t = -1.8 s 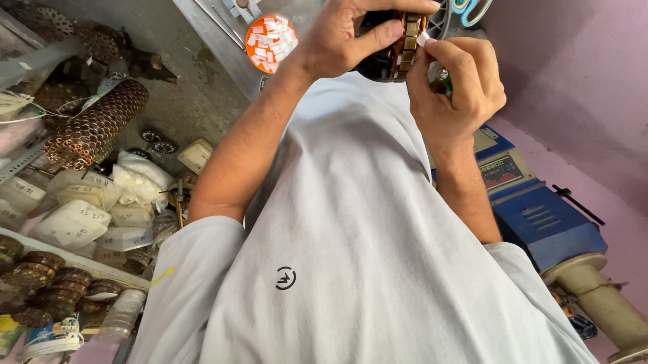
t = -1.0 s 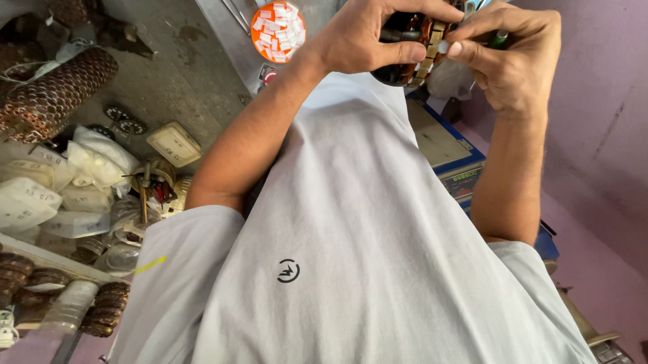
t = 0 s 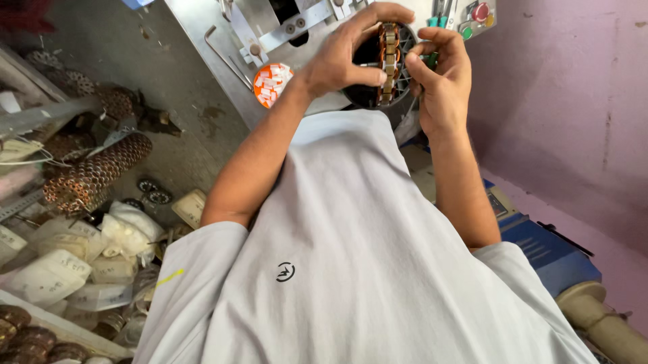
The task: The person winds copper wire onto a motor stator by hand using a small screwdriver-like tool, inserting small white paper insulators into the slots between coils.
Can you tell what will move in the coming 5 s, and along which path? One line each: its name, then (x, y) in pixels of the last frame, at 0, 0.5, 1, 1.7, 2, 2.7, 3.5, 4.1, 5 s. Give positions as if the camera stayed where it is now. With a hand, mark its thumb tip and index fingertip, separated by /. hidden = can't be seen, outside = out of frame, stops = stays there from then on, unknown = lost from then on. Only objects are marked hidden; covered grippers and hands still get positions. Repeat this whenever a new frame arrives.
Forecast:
copper-wound stator on steel shaft: (389, 63) (388, 70) (396, 72) (396, 75) (397, 69) (397, 58) stops
green-handled screwdriver: (429, 61) (457, 79) (432, 103) (455, 72) (454, 41) (505, 67) (445, 88) (447, 120) (433, 129)
left hand: (382, 84)/(400, 13) (395, 103)/(418, 27) (393, 79)/(414, 57) (393, 69)/(414, 51) (396, 68)/(413, 50) (381, 58)/(394, 34) (288, 90)/(287, 86) (301, 86)/(295, 82) (393, 109)/(391, 101)
right hand: (411, 60)/(427, 38) (437, 77)/(485, 66) (421, 94)/(450, 108) (436, 66)/(480, 56) (430, 48)/(469, 14) (476, 55)/(547, 45) (436, 83)/(463, 63) (457, 81)/(444, 77) (406, 110)/(408, 106)

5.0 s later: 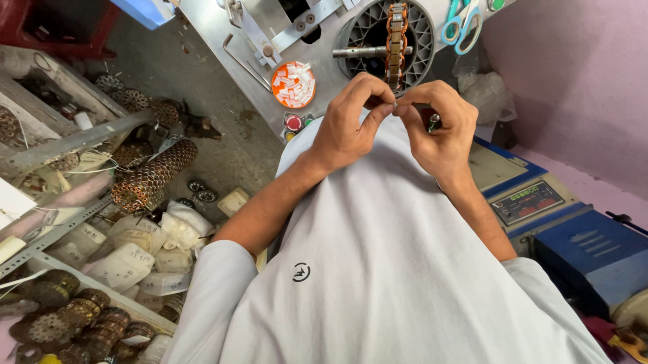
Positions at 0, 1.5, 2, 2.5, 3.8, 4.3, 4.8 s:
copper-wound stator on steel shaft: (396, 49) hidden hidden (412, 75) hidden (396, 55) (393, 45)
green-handled screwdriver: (433, 122) (427, 101) (446, 67) (459, 58) (446, 58) (459, 69) (459, 96)
small white paper insulator: (395, 103) (405, 66) (411, 66) (416, 65) hidden hidden hidden
right hand: (405, 104)/(404, 100) (408, 68)/(410, 69) (427, 70)/(425, 69) (422, 60)/(436, 68) (408, 60)/(423, 45) (481, 50)/(484, 42) (477, 75)/(476, 73)

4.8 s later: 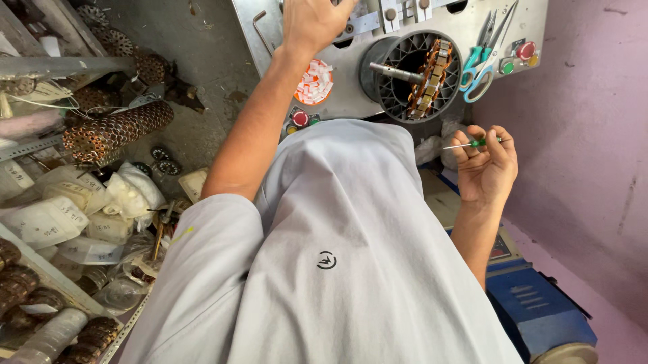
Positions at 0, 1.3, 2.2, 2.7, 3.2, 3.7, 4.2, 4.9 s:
copper-wound stator on steel shaft: (430, 79) (430, 79) (421, 88) (425, 90) (426, 94) (427, 97) (430, 95) (439, 98)
green-handled screwdriver: (474, 144) (477, 139) (478, 124) (472, 128) (448, 125) (457, 126) (490, 108) (471, 106)
left hand: outside/(335, 1) (351, 2)/outside (416, 90)/(436, 62) (425, 122)/(443, 61) (424, 91)/(435, 78) (425, 93)/(422, 87) (425, 91)/(439, 76) (436, 90)/(452, 76)
right hand: (495, 130)/(494, 128) (472, 136)/(496, 124) (461, 114)/(512, 122) (453, 117)/(499, 130) (439, 119)/(458, 134) (448, 115)/(462, 139) (472, 97)/(507, 109) (459, 94)/(479, 100)

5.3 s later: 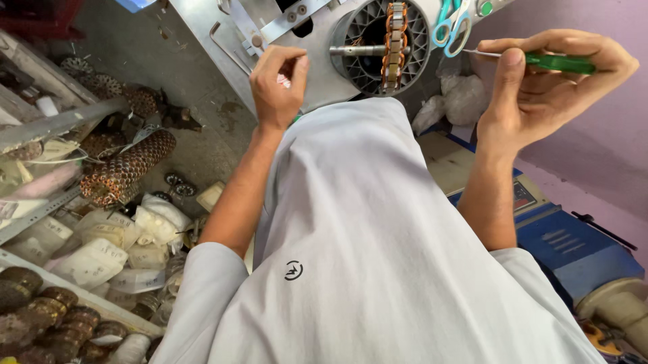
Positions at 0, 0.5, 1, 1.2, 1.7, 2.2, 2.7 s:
green-handled screwdriver: (537, 61) (467, 73) (461, 82) (456, 84) (454, 86) (419, 112) (423, 117)
left hand: (307, 63)/(303, 56) (287, 75)/(282, 71) (292, 79)/(288, 72) (293, 80)/(291, 76) (294, 79)/(290, 75) (313, 65)/(305, 65) (345, 80)/(348, 71)
right hand: (507, 44)/(553, 48) (453, 56)/(473, 54) (451, 66)/(468, 65) (445, 69)/(463, 67) (446, 69)/(453, 67) (427, 85)/(419, 80) (400, 100)/(395, 84)

